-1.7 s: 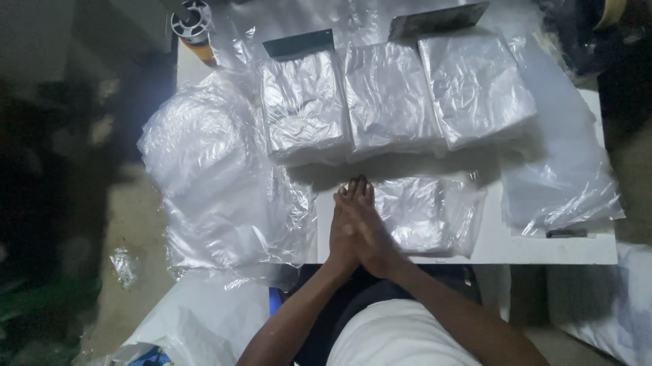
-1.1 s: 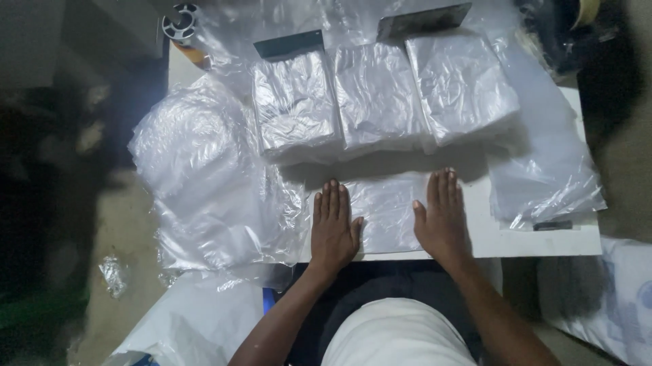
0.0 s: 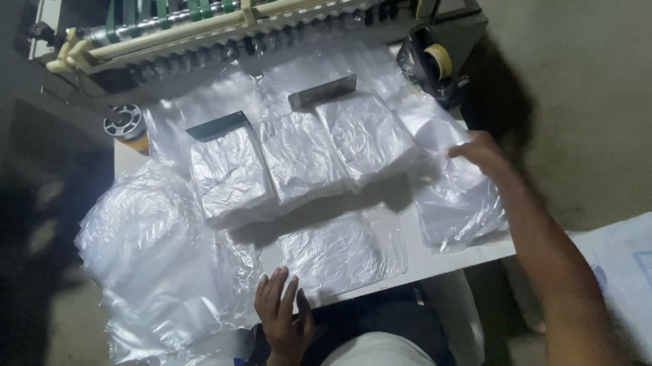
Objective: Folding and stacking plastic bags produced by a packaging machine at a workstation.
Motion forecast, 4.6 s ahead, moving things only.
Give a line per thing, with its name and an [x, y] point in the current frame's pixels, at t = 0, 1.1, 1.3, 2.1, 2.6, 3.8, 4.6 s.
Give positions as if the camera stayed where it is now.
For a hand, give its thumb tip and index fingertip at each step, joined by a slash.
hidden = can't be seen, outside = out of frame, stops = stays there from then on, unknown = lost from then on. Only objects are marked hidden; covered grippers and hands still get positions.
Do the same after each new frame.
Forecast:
wrapped packet of folded plastic bags: [331, 254] [331, 254] [331, 254] [331, 254] [331, 254] [335, 313] [389, 272]
bundle of clear plastic bags: [453, 178] outside outside [341, 273] [335, 254] [338, 279] [393, 247]
left hand: [300, 290]/[297, 277] [304, 365]/[305, 365] [339, 354]/[348, 321] [309, 282]/[302, 278] [330, 266]/[318, 234] [299, 292]/[296, 282] [262, 279]/[282, 275]
right hand: [448, 156]/[454, 144] [355, 365]/outside [367, 363]/outside [351, 283]/[350, 262] [279, 287]/[274, 251] [356, 297]/[354, 279] [403, 253]/[396, 247]

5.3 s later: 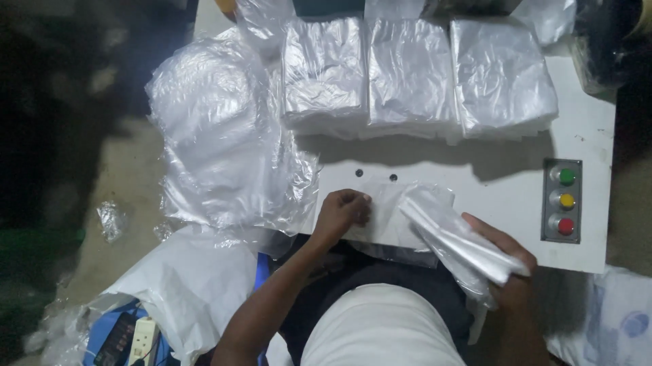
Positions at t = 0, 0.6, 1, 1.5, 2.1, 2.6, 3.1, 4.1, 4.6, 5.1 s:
wrapped packet of folded plastic bags: [456, 259] [420, 256] [432, 224] hidden hidden hidden hidden hidden hidden hidden
bundle of clear plastic bags: [464, 239] [419, 227] [438, 205] [405, 198] [417, 204] [413, 203] [408, 238] [406, 256] [386, 192] [380, 188]
single clear wrapping bag: [392, 213] [383, 212] [407, 193] [405, 198] [420, 202] [413, 203] [409, 233] [406, 256] [386, 192] [380, 188]
left hand: [368, 199]/[371, 204] [370, 212]/[367, 202] [399, 231]/[402, 226] [434, 286]/[447, 287] [415, 249]/[413, 211] [397, 201]/[404, 172] [396, 215]/[396, 198] [410, 227]/[401, 222] [382, 213]/[380, 197] [382, 207]/[374, 195]
right hand: [470, 255]/[469, 226] [426, 242]/[429, 218] [441, 221]/[445, 215] [452, 202]/[420, 201] [500, 183]/[505, 170] [404, 188]/[427, 160] [429, 208]/[429, 198] [426, 226]/[428, 233] outside [643, 79]/[632, 97]

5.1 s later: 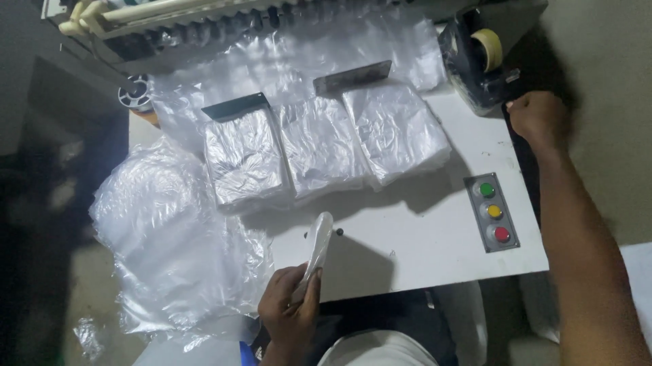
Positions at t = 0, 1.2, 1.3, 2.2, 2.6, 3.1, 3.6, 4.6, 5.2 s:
bundle of clear plastic bags: [316, 254] [316, 253] [322, 266] [320, 144] stops
single clear wrapping bag: [316, 254] [316, 253] [322, 266] [320, 144] stops
bundle of clear plastic bags: hidden [213, 84] [213, 84] [213, 84] [224, 83] [133, 89] [214, 151] [348, 253] [342, 264]
bundle of clear plastic bags: hidden [358, 52] [358, 52] [358, 52] [371, 57] [436, 72] [481, 174] stops
left hand: [318, 275]/[308, 266] [346, 304]/[363, 291] [351, 319]/[360, 299] [157, 144]/[188, 159] [171, 96]/[191, 105] [149, 122]/[127, 123] unknown
right hand: [509, 100]/[509, 115] [342, 269]/[330, 232] [346, 267]/[336, 247] [437, 97]/[444, 99] [397, 60]/[420, 54] [458, 99]/[478, 92] [431, 260]/[427, 205] [391, 285]/[397, 244] [362, 274]/[360, 261]

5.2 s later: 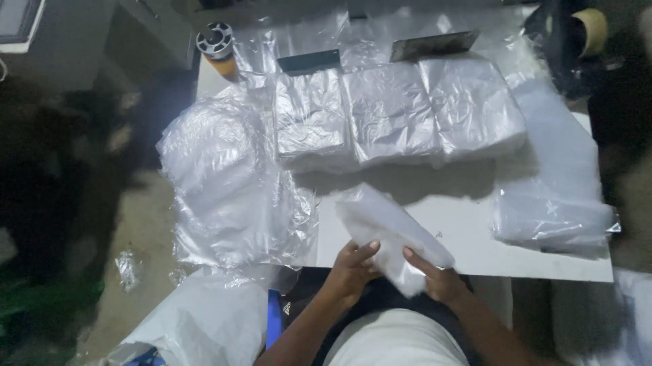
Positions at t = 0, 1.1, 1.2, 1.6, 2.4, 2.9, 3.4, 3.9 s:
bundle of clear plastic bags: [392, 236] [415, 250] [450, 234] [433, 255] [415, 244] [425, 231] [402, 218] [389, 238]
single clear wrapping bag: hidden [264, 215] [323, 220] [385, 246] [380, 232] [408, 208] [402, 218] [390, 238]
left hand: [376, 241]/[376, 230] [293, 229]/[300, 225] [330, 229]/[340, 220] [355, 226]/[382, 227] [365, 247]/[366, 240] [394, 253]/[393, 249] [440, 306]/[451, 298] [385, 226]/[383, 198]
right hand: [408, 251]/[405, 239] [430, 250]/[435, 230] [460, 252]/[468, 235] [452, 284]/[439, 258] [417, 250]/[425, 238] [433, 238]/[440, 221] [422, 228]/[420, 215] [420, 232]/[412, 219]

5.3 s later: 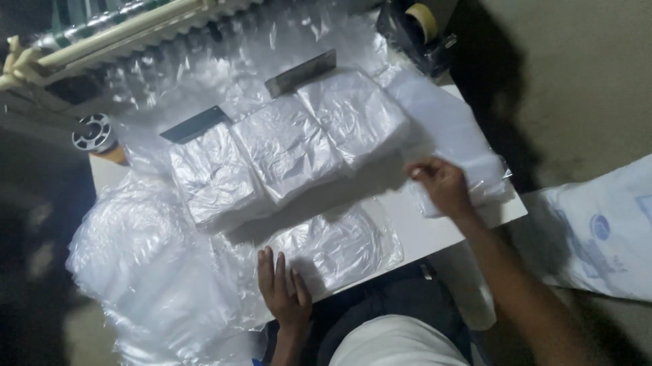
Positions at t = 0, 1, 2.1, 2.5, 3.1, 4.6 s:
bundle of clear plastic bags: [328, 249] [310, 253] [310, 253] [310, 253] [310, 253] [364, 287]
bundle of clear plastic bags: [448, 137] [408, 290] [361, 312] [338, 258] [337, 247] [383, 253]
single clear wrapping bag: [334, 249] [311, 253] [311, 253] [311, 253] [311, 253] hidden
left hand: [292, 268]/[280, 254] [392, 290]/[395, 271] [298, 289]/[348, 296] [307, 284]/[299, 269] [323, 259]/[306, 232] [178, 299]/[179, 302]
right hand: [412, 174]/[407, 169] [443, 306]/[447, 303] [379, 304]/[378, 295] [372, 254]/[347, 252] [286, 281]/[280, 244] [365, 252]/[354, 244]

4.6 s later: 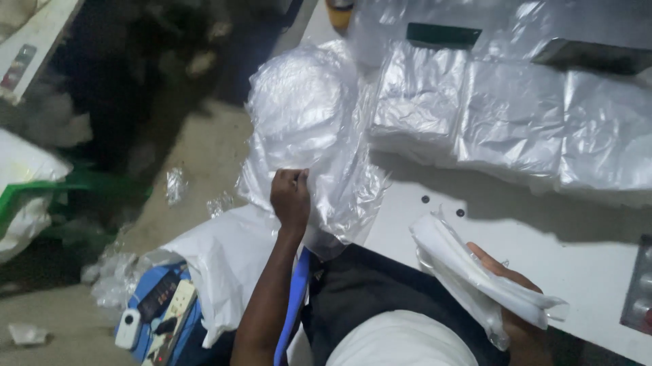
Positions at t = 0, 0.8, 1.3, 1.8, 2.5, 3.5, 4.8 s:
bundle of clear plastic bags: [464, 290] [578, 342] [520, 315] [477, 299] hidden hidden hidden
bundle of clear plastic bags: [484, 277] [604, 335] [553, 290] [482, 273] [470, 233] [515, 248] [468, 294]
single clear wrapping bag: [301, 142] [467, 251] [444, 239] [445, 246] [459, 222] [521, 251] [468, 294]
left hand: [305, 170]/[302, 173] [446, 244]/[456, 238] [424, 219]/[420, 220] [425, 240]/[424, 224] [490, 282]/[494, 278] [462, 249]/[479, 217] [475, 256]/[476, 243]
right hand: [489, 265]/[473, 248] [558, 354]/[542, 312] [543, 323]/[546, 286] [507, 292]/[482, 258] [478, 282]/[487, 262] [419, 231]/[440, 197] [487, 261]/[496, 251]

